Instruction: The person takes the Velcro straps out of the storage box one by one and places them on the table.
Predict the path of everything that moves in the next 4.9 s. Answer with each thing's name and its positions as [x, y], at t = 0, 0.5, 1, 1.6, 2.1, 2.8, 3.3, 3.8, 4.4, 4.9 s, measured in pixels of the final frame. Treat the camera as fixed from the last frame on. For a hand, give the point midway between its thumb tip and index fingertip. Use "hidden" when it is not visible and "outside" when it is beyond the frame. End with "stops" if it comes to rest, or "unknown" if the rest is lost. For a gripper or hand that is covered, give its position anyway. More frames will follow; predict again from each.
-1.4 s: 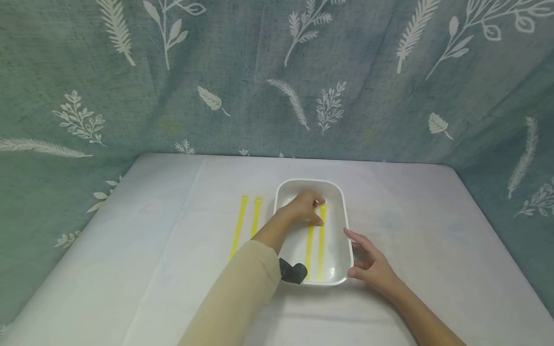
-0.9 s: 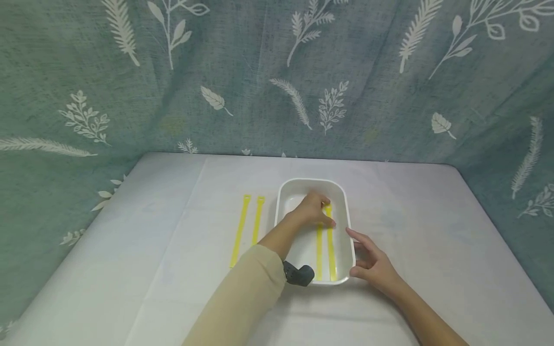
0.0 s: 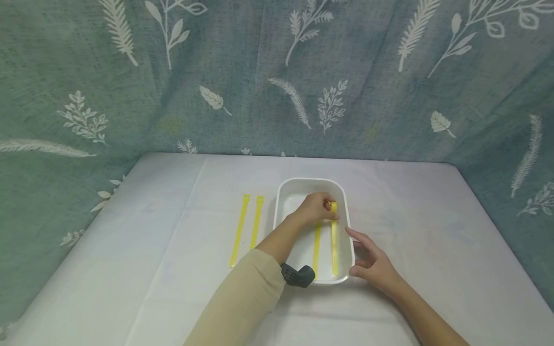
yellow Velcro strap: [334, 238] [337, 236] [335, 226] [334, 220] [314, 216] [278, 211] [254, 220] [233, 227] [223, 232] [222, 235]
left hand: [326, 211] [331, 204] [336, 193] [334, 194] [313, 189] [277, 185] [253, 195] [233, 201] [224, 207] [227, 211]

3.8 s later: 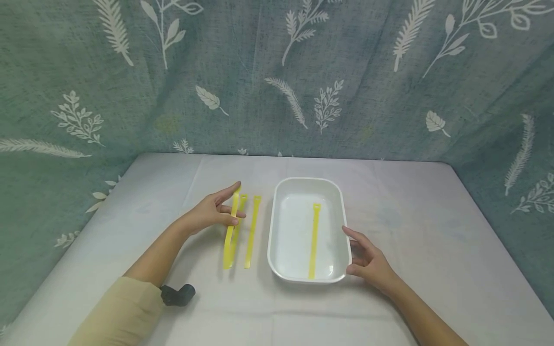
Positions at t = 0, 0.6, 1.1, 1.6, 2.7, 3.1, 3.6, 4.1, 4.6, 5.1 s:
yellow Velcro strap: [230, 227] [219, 231] [218, 233] [219, 231] [223, 229] [226, 225] stops
left hand: [230, 201] [221, 207] [223, 211] [220, 212] [221, 207] [225, 198] [242, 188] [270, 181] [299, 186] [313, 197]

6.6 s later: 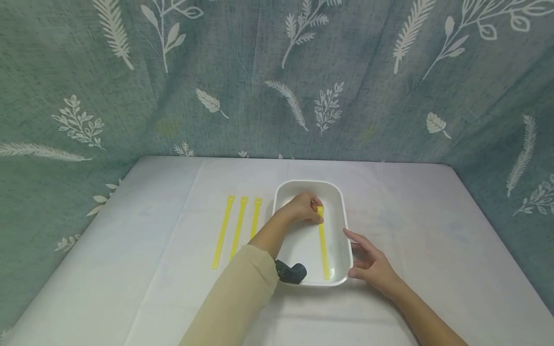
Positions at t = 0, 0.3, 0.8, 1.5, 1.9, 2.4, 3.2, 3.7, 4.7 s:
yellow Velcro strap: [324, 243] [322, 241] [323, 235] [328, 217] [321, 215] [305, 206] [277, 206] [256, 210] [214, 223]
left hand: [310, 214] [311, 213] [319, 204] [320, 189] [314, 188] [298, 180] [270, 182] [250, 185] [214, 196]

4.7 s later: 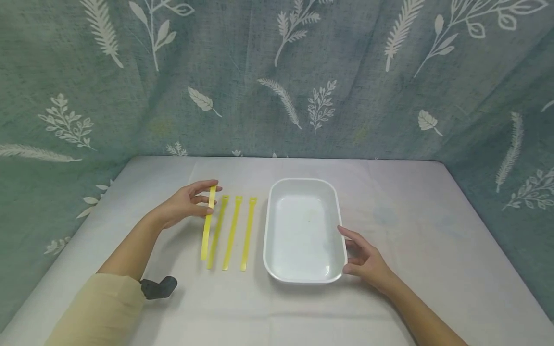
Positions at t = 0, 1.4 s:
yellow Velcro strap: [208, 223] [200, 232]
left hand: [208, 196] [198, 212]

